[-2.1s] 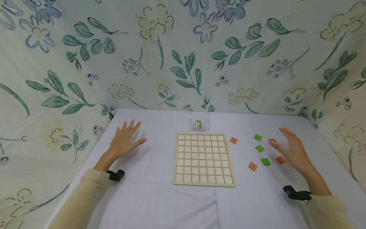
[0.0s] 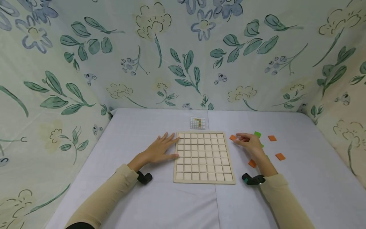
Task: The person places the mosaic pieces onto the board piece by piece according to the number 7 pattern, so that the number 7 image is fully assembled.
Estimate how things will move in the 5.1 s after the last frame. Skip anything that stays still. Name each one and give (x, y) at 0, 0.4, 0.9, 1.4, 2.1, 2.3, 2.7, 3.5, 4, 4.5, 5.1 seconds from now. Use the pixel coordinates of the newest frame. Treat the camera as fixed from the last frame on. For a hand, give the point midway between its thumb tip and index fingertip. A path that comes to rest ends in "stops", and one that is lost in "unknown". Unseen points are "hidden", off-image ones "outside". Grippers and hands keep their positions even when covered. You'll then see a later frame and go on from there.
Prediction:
orange square mosaic tile: (233, 137) (233, 138) (233, 138) (233, 137) (227, 132) (222, 132) (214, 133) (200, 137) (195, 140) stops
right hand: (239, 138) (238, 140) (239, 139) (239, 138) (233, 133) (227, 133) (218, 134) (204, 138) (199, 140) stops

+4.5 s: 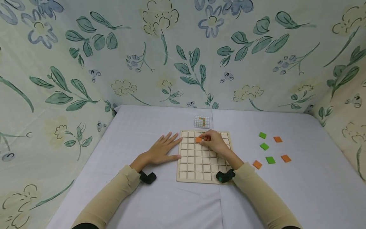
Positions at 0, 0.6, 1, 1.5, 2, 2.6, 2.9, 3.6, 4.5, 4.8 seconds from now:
right hand: (202, 141) (202, 140) (208, 137) (224, 136) (240, 139) (259, 143) (266, 147) (276, 158) (277, 161) (276, 161)

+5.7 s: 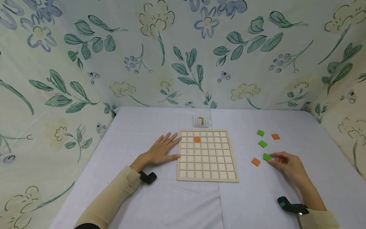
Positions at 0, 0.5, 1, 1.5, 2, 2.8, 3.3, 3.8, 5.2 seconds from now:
green square mosaic tile: (267, 156) (268, 156) (266, 152) (260, 147) (252, 144) (237, 139) (226, 137) (216, 137) (204, 139)
right hand: (274, 160) (275, 159) (273, 154) (267, 149) (258, 146) (243, 141) (232, 139) (221, 138) (208, 139)

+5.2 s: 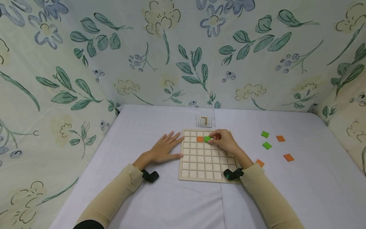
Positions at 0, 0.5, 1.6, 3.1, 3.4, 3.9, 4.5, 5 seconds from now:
orange square mosaic tile: (260, 163) (260, 163) (260, 163) (260, 163) (260, 163) (260, 164) (261, 162) (260, 155)
right hand: (212, 140) (211, 140) (225, 138) (267, 162) (268, 164) (266, 167) (267, 165) (266, 158)

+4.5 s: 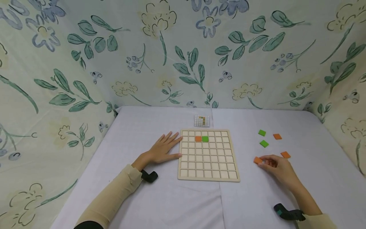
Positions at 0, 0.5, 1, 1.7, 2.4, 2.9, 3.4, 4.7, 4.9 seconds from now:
orange square mosaic tile: (258, 160) (257, 153) (248, 145) (232, 138) (217, 135) (213, 137) stops
right hand: (264, 163) (263, 155) (254, 147) (237, 139) (221, 136) (217, 138) (216, 138) (237, 134) (246, 134)

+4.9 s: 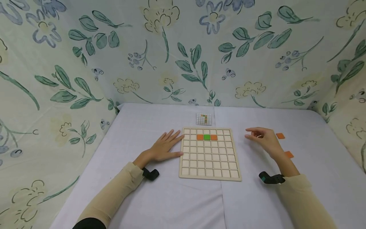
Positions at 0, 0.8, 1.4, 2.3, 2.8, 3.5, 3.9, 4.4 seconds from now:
green square mosaic tile: (267, 143) (267, 143) (267, 142) (267, 142) (263, 138) (246, 136) (234, 137) (222, 140)
right hand: (249, 133) (272, 140) (271, 143) (271, 143) (267, 140) (249, 138) (237, 138) (225, 141)

